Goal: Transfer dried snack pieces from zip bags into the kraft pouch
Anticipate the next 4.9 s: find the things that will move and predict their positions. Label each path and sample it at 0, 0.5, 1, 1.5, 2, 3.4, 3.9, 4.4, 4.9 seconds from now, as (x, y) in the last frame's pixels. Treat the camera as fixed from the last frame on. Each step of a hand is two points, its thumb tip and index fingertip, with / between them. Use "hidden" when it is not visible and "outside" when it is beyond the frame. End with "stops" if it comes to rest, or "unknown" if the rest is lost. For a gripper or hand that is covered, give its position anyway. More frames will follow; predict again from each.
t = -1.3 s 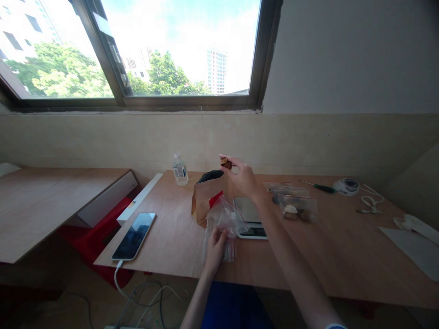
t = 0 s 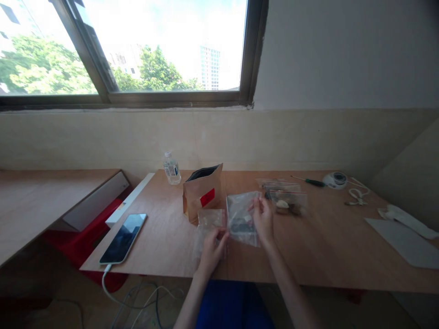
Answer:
clear zip bag with red seal: (243, 218) (230, 229) (215, 232) (211, 238) (211, 238) (211, 238) (211, 238) (211, 238) hidden
clear zip bag with red seal: (289, 203) (289, 203) (290, 202) (296, 214) (272, 249) (245, 237) (256, 220) (228, 222) (216, 225)
handful of snack pieces with white chunk: (282, 204) (282, 204) (289, 208) (296, 212) (276, 241) (231, 227) (250, 222) (227, 221) (225, 220)
left hand: (228, 235)/(229, 235) (225, 219)/(223, 218) (216, 227)/(213, 214) (231, 229)/(233, 220) (248, 238)/(246, 230) (247, 233)/(252, 242) (238, 242)/(245, 250) (230, 234)/(221, 218) (221, 232)/(218, 222)
right hand: (257, 198)/(253, 201) (240, 208)/(235, 209) (277, 211)/(284, 200) (300, 217)/(299, 209) unknown

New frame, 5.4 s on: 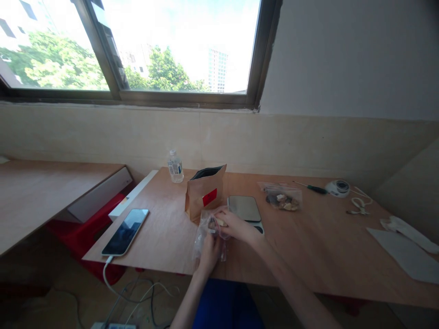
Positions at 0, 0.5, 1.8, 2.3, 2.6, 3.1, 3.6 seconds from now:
handful of snack pieces with white chunk: (222, 220) (229, 216) (207, 174) stops
brown dried snack slices: hidden hidden hidden (217, 224) (224, 222) (229, 219) (234, 210)
right hand: (217, 227)/(209, 221) (224, 221)/(219, 213) (203, 169)/(199, 171) (224, 208)/(216, 212) (219, 227)/(213, 227) (222, 228)/(220, 228) (223, 215)/(222, 215)

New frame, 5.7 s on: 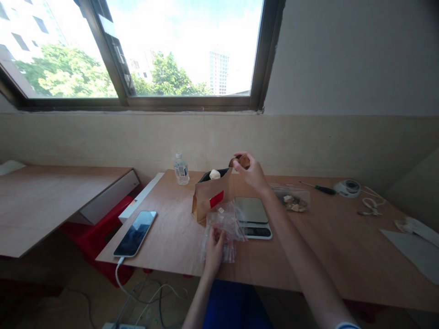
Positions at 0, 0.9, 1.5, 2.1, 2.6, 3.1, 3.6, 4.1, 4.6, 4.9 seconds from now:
clear zip bag with red seal: (227, 222) (225, 223) (227, 222) (259, 224) (247, 242) (227, 234) (224, 237) stops
clear zip bag with red seal: (293, 200) (293, 200) (293, 200) (293, 200) (293, 200) (294, 199) (292, 197) (292, 230) (258, 275) (259, 275)
left hand: (224, 231)/(222, 228) (223, 231)/(223, 228) (224, 231)/(223, 228) (237, 228)/(237, 217) (228, 213)/(228, 216) (215, 216)/(205, 207) (229, 231)/(224, 218) (260, 236)/(265, 234) (254, 245)/(255, 248) (257, 250)/(258, 252)
right hand: (233, 162)/(233, 157) (209, 173)/(205, 173) (223, 171)/(221, 169) (257, 199)/(256, 201) (252, 207)/(252, 211) (282, 196)/(287, 190) (282, 197)/(288, 200) (295, 217)/(291, 218) (266, 252)/(264, 250) (263, 261)/(262, 268)

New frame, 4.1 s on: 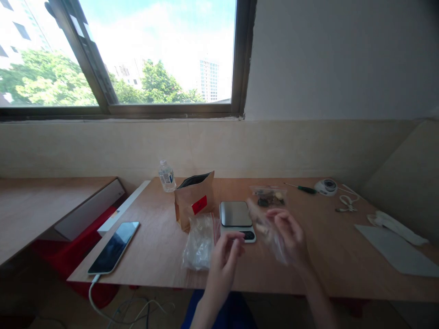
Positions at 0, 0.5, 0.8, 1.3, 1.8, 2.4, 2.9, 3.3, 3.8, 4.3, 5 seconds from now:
clear zip bag with red seal: (269, 232) (239, 280) (240, 280) (223, 247) (224, 247) (218, 242) (220, 245) (222, 247) (222, 247) (227, 227) (199, 226)
handful of dark dried snack pieces: hidden hidden hidden hidden hidden hidden hidden hidden hidden (231, 224) (210, 227)
left hand: (238, 241)/(244, 237) (237, 250)/(239, 253) (239, 255)/(241, 256) (231, 249)/(235, 256) (228, 247)/(229, 262) (221, 239)/(221, 253) (220, 239)/(221, 253) (223, 239)/(222, 252) (223, 241)/(222, 252) (211, 246)/(213, 261) (209, 238)/(200, 223)
right hand: (273, 218)/(270, 220) (250, 256)/(249, 254) (246, 266)/(246, 273) (232, 252)/(225, 253) (229, 247)/(229, 252) (227, 246)/(223, 251) (225, 242)/(222, 247) (225, 241)/(222, 247) (226, 241)/(224, 245) (250, 207)/(249, 209) (213, 225)/(205, 220)

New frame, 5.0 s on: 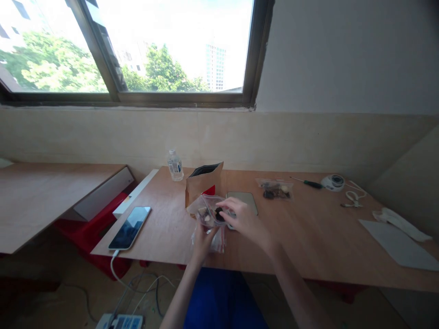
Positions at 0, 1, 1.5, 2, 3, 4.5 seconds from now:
handful of dark dried snack pieces: (218, 214) (215, 216) (220, 218) (219, 214) (216, 213) (207, 164)
left hand: (217, 224)/(207, 211) (215, 227)/(209, 212) (214, 225)/(213, 217) (211, 224)/(210, 216) (208, 222)/(209, 218) (205, 221)/(205, 219)
right hand: (223, 212)/(215, 207) (211, 215)/(209, 212) (215, 205)/(212, 205) (217, 202)/(215, 197) (214, 218)/(207, 210) (208, 166)/(204, 160)

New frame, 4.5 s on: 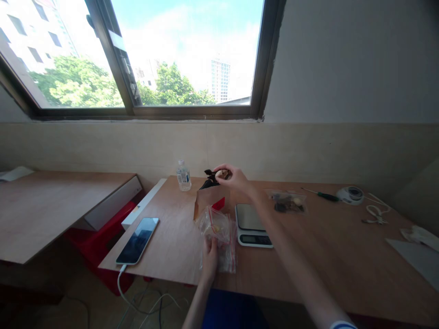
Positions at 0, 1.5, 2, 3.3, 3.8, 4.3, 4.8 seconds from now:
clear zip bag with red seal: (214, 226) (219, 232) (221, 230) (231, 237) (223, 241) stops
clear zip bag with red seal: (289, 204) (289, 204) (289, 204) (289, 204) (290, 203) (308, 225) (279, 265)
left hand: (215, 235)/(215, 233) (220, 237)/(224, 237) (221, 237)/(225, 240) (216, 223)/(216, 229) (228, 243)/(225, 228) (237, 238)/(233, 223) (270, 254)/(269, 265)
right hand: (219, 178)/(215, 171) (227, 223)/(225, 222) (223, 180)/(218, 178) (249, 218)/(247, 219) (277, 209)/(284, 204) (321, 226)/(318, 224) (296, 241)/(295, 238)

